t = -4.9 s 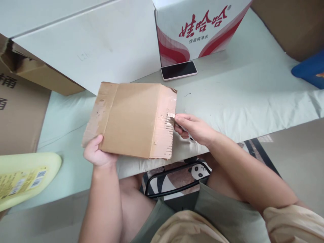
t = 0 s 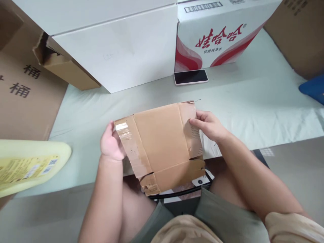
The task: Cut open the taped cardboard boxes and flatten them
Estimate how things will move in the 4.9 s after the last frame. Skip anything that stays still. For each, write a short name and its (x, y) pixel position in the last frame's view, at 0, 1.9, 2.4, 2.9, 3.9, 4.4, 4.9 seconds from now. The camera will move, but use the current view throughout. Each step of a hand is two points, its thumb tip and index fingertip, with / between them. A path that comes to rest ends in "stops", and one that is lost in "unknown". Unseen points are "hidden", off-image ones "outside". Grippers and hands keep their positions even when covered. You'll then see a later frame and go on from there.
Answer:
small brown cardboard box: (162, 145) (263, 45) (263, 47) (259, 44) stops
small brown cardboard box: (68, 69) (68, 69) (68, 69) (68, 69) (56, 83) (103, 132) (140, 123)
left hand: (110, 118)/(133, 126) (129, 118)/(135, 121) (128, 116)/(134, 120) (115, 115)/(126, 121) (55, 132)/(71, 134) (77, 126)/(78, 114) (122, 115)/(116, 102)
right hand: (186, 121)/(185, 122) (261, 86)/(262, 86) (239, 71)/(240, 71) (226, 69)/(228, 70) (82, 89)/(77, 76) (152, 125)/(143, 118) (180, 141)/(168, 122)

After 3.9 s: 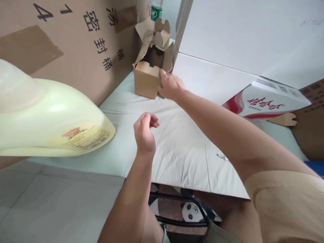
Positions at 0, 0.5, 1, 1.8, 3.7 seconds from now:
small brown cardboard box: (150, 74) (207, 136) (235, 143) (226, 148) (230, 132)
left hand: (147, 114)/(155, 121) (173, 119)/(166, 107) (204, 125)/(197, 113) (201, 127)/(191, 114) (202, 125)/(199, 134)
right hand: (160, 86)/(159, 75) (233, 146)/(227, 137) (255, 169)/(246, 149) (248, 160)/(234, 153) (244, 169)/(238, 148)

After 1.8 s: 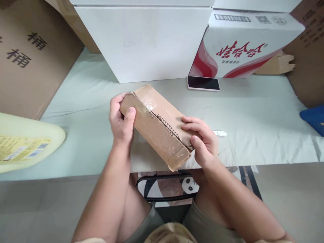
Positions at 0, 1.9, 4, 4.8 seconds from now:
small brown cardboard box: (158, 128) (166, 107) (160, 126) (169, 137)
white utility knife: (219, 133) (219, 133) (199, 125) (249, 113)
left hand: (132, 109)/(127, 96) (140, 106)/(153, 116) (136, 114)/(136, 101) (150, 122)/(151, 109)
right hand: (190, 136)/(179, 131) (188, 147)/(181, 124) (201, 131)/(196, 127) (235, 124)/(228, 65)

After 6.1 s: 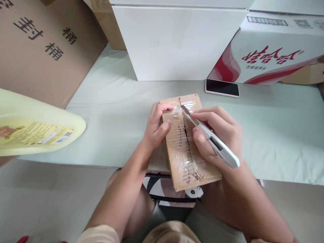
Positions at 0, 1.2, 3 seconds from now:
white utility knife: (214, 140) (213, 139) (252, 141)
left hand: (172, 123)/(173, 111) (169, 122)/(173, 111) (167, 116)/(167, 96)
right hand: (194, 128)/(188, 121) (194, 128)/(186, 122) (233, 120)/(220, 116)

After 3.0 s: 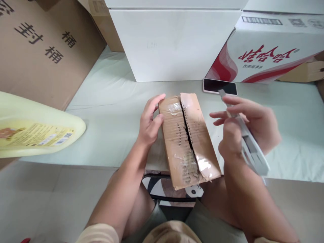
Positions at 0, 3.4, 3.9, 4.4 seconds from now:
small brown cardboard box: (188, 140) (174, 100) (179, 98) (172, 97)
white utility knife: (247, 138) hidden (198, 124) hidden
right hand: (227, 118)/(215, 115) (200, 119)/(209, 122) (212, 113)/(218, 119) (210, 111)/(207, 113)

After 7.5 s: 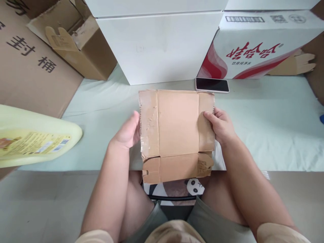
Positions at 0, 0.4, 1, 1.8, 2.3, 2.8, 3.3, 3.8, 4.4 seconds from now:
small brown cardboard box: (177, 134) (151, 91) (193, 61) (313, 54) (286, 64) (282, 59) stops
small brown cardboard box: (79, 46) (79, 46) (79, 46) (79, 46) (79, 46) (79, 46) (79, 46) (32, 40) hidden
right hand: (202, 112)/(200, 112) (235, 103)/(212, 107) (226, 114)/(223, 122) (292, 84)/(289, 83) (281, 81)/(270, 76) (274, 75)/(267, 74) (169, 96)/(169, 99) (69, 59)/(71, 60) (167, 132)/(171, 126)

